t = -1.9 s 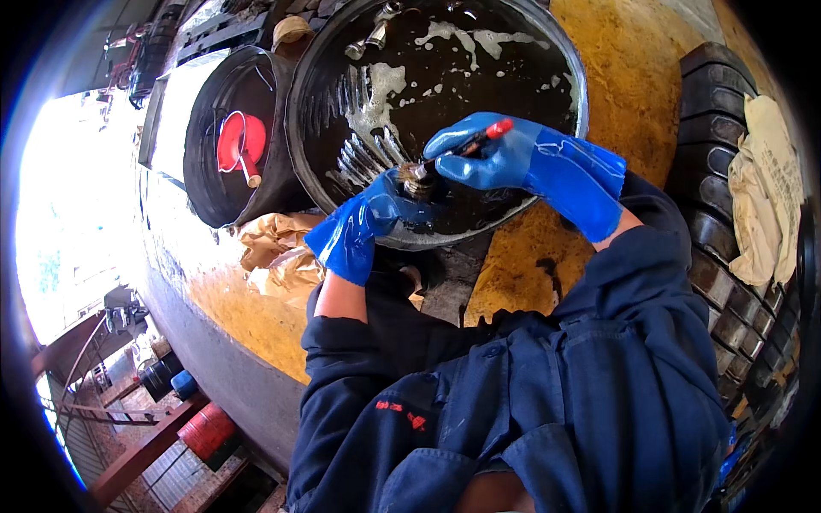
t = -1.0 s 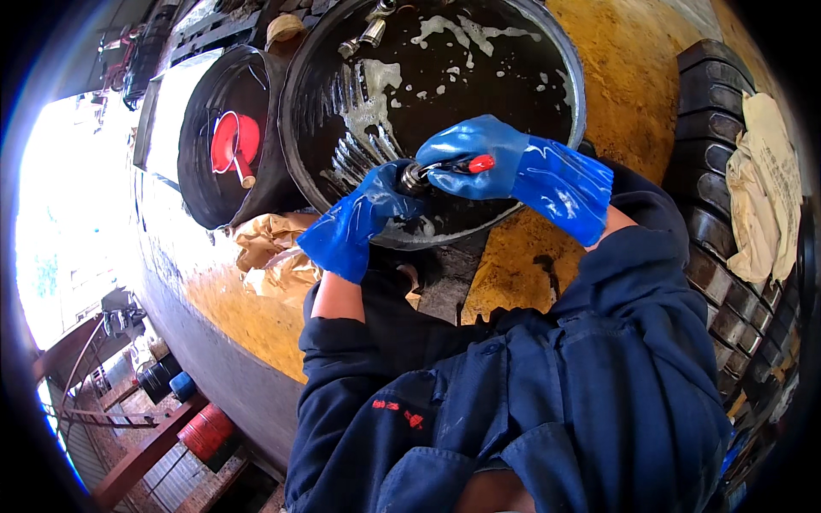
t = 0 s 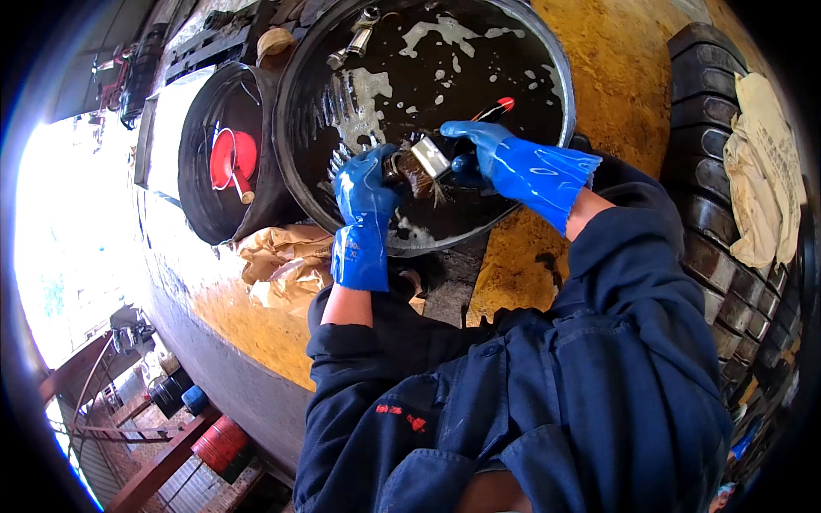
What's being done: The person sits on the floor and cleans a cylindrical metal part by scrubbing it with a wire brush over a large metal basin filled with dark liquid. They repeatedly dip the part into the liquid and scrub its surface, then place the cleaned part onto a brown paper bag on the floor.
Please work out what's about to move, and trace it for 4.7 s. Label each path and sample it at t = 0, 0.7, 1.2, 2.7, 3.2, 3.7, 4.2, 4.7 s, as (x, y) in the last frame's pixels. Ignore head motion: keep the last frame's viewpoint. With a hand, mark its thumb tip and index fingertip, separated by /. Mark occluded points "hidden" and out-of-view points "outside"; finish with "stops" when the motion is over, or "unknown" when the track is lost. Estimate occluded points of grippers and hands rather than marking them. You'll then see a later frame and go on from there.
brush with red-tipped handle: (452, 145) (440, 163) (471, 133) (504, 133) (517, 123) stops
cylindrical metal sleeve: (393, 165) (407, 182) (410, 182) (362, 135) (303, 141) (297, 147) stops
left hand: (401, 174)/(393, 148) (430, 203)/(429, 180) (431, 197)/(423, 176) (388, 141)/(360, 121) (323, 135)/(307, 130) (305, 137)/(300, 135) stops
right hand: (441, 126)/(444, 134) (435, 170)/(416, 160) (465, 140)/(467, 132) (496, 136)/(495, 123) (507, 131)/(512, 122) stops

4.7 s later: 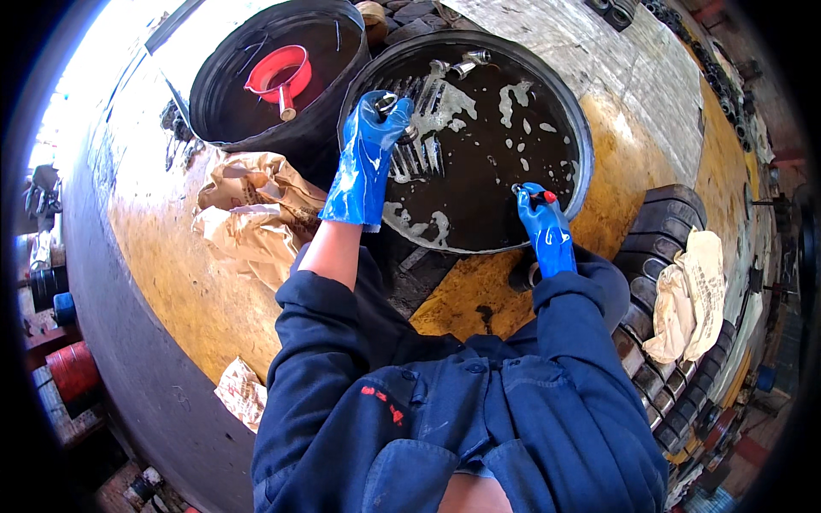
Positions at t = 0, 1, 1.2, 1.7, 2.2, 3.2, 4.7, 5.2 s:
brush with red-tipped handle: (534, 195) (534, 194) (536, 195) (535, 194) (539, 193) (548, 203) (542, 201) (537, 200)
brown paper bag with dark print: (259, 185) (259, 185) (259, 185) (259, 185) (259, 185) (288, 194) (280, 204) (279, 178)
left hand: (408, 103)/(394, 101) (413, 106)/(401, 102) (415, 107)/(403, 102) (413, 109)/(407, 108) (376, 94)/(374, 91) (268, 174)/(269, 178) (254, 196)/(241, 171) (256, 154)/(255, 149)

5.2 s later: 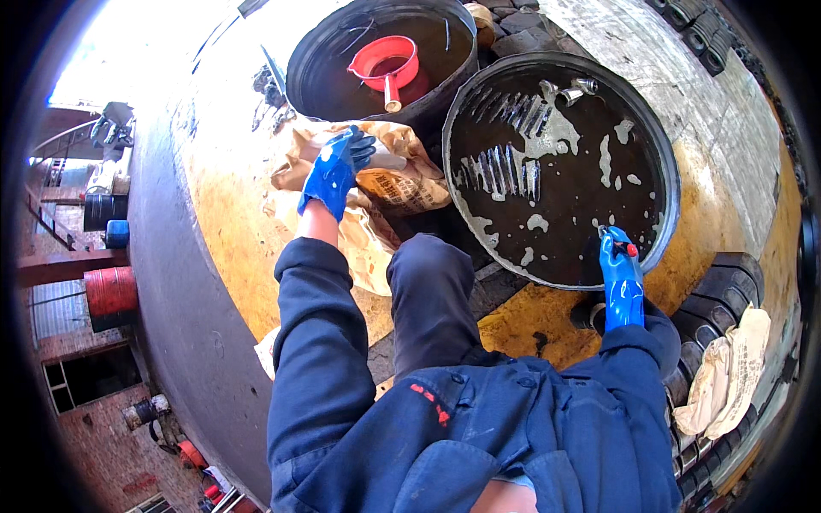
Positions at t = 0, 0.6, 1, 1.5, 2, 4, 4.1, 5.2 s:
brush with red-tipped handle: (617, 244) (620, 249) (618, 244) (621, 241) (630, 251) (627, 245) (627, 246) (575, 229)
brown paper bag with dark print: (375, 167) (367, 164) (363, 182) (361, 163) stops
crumpled brown paper bag: (363, 246) (363, 246) (363, 246) (354, 253) (352, 252) (343, 246) (342, 246) (351, 212)
left hand: (355, 137)/(353, 131) (362, 180)/(367, 169) (377, 218)/(371, 217) (335, 218)/(323, 223) (327, 237)/(324, 238) (288, 218)/(286, 223) (286, 218)/(284, 224) (534, 152)/(527, 138)
right hand: (607, 237)/(607, 232) (608, 240)/(608, 233) (606, 236)/(605, 230) (607, 232)/(608, 226) (617, 241)/(616, 233) (612, 236)/(614, 229) (612, 236)/(614, 229) (574, 237)/(575, 233)

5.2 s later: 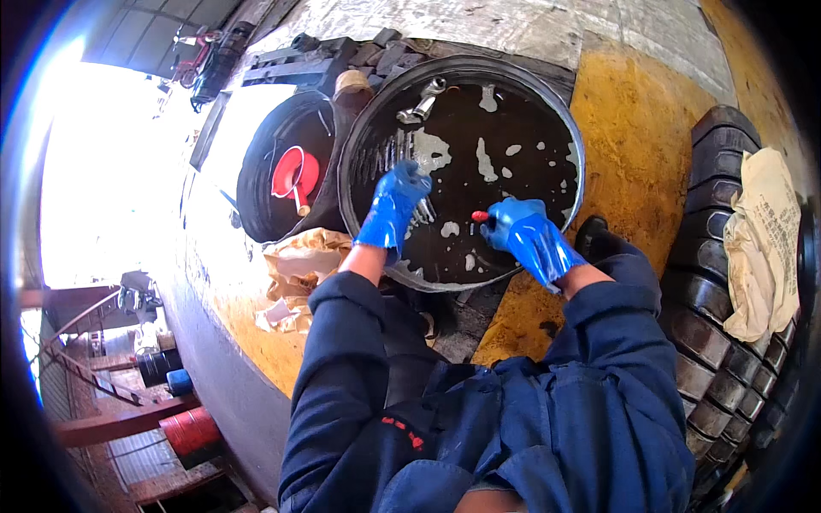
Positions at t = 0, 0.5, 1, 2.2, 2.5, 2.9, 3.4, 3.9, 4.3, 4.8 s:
brush with red-tipped handle: (490, 219) (491, 235) (485, 229) (493, 198) (491, 205) (485, 207) (498, 197) (504, 203) (506, 209) (501, 195)
cylindrical metal sleeve: (423, 108) (423, 108) (419, 116) (460, 230) (456, 237) (459, 237) (464, 234) (469, 227) (471, 249) (462, 228)
left hand: (426, 176)/(418, 167) (416, 124)/(416, 104) (412, 125)/(411, 120) (451, 237)/(449, 222) (455, 240)/(451, 224) (453, 241)/(450, 222) (450, 238)/(457, 213) (461, 235)/(470, 211) (478, 254)/(477, 259) (458, 236)/(455, 225)
right hand: (490, 227)/(495, 222) (494, 242)/(503, 229) (494, 235)/(499, 230) (476, 201)/(481, 211) (475, 214)/(482, 220) (474, 211)/(485, 217) (480, 204)/(492, 213) (491, 208)/(501, 217) (494, 213)/(505, 222) (481, 202)/(487, 208)

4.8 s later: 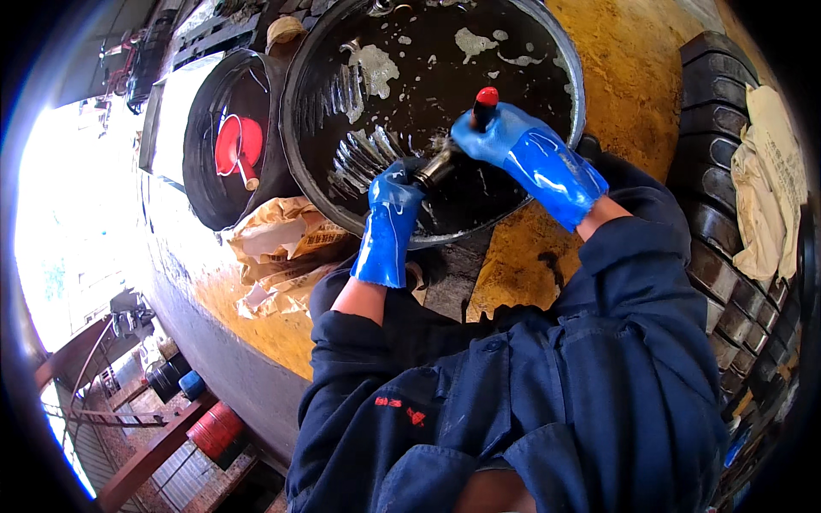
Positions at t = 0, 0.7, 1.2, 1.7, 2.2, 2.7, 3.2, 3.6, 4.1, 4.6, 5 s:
brush with red-tipped handle: (476, 122) (476, 115) (492, 114) (462, 104) (486, 108) (464, 118) (475, 143) (471, 123) (471, 131) (498, 125) (504, 117)
cylindrical metal sleeve: (434, 168) (422, 170) (408, 161) (386, 170) (390, 166) (401, 176) (411, 173) (408, 174) (432, 186) (476, 175) (474, 161)
left hand: (430, 178)/(424, 165) (407, 181)/(411, 152) (405, 165)/(410, 154) (403, 188)/(408, 174) (395, 179)/(398, 175) (398, 174)/(408, 162) (397, 185)/(404, 147) (400, 173)/(406, 159) (436, 184)/(430, 178) (470, 192)/(465, 158) (485, 175)/(473, 151)
right hand: (453, 135)/(461, 141) (454, 125)/(464, 137) (471, 113)/(481, 125) (447, 93)/(445, 113) (468, 116)/(467, 118) (437, 130)/(443, 132) (462, 121)/(459, 133) (449, 131)/(449, 131) (460, 139)/(470, 146) (486, 129)/(493, 137) (492, 120)/(496, 132)

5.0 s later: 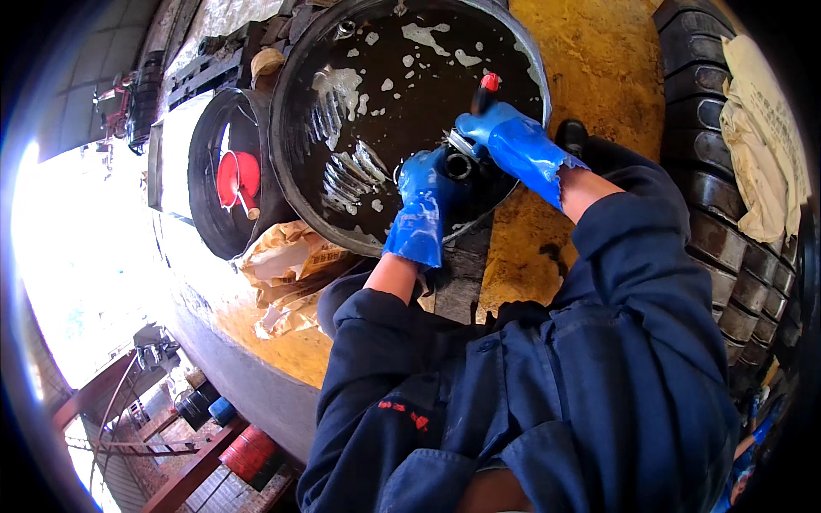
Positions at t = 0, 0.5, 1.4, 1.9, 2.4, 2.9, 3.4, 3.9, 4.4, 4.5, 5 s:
brush with red-tipped handle: (475, 118) (450, 130) (414, 143) (450, 126) (413, 165) (455, 133) (433, 145) (422, 142) (426, 143) (445, 128) (427, 141)
cylindrical metal sleeve: (457, 165) (392, 174) (395, 184) (401, 182) (402, 191) (387, 176) (384, 172) (397, 181) (398, 191) (399, 185) (406, 178)
left hand: (469, 177)/(455, 155) (406, 186)/(405, 152) (431, 191)/(422, 167) (422, 198)/(415, 178) (417, 211)/(415, 184) (387, 191)/(376, 167) (392, 180)/(380, 159) (409, 196)/(401, 165) (415, 193)/(417, 183) (423, 194)/(418, 178) (425, 192)/(413, 168)
right hand: (462, 123)/(470, 134) (443, 141)/(455, 139) (398, 150)/(405, 150) (438, 139)/(439, 138) (405, 176)/(404, 169) (436, 132)/(455, 144) (426, 127)/(425, 131) (406, 160)/(408, 158) (415, 151)/(406, 143) (433, 137)/(435, 131) (411, 149)/(412, 142)

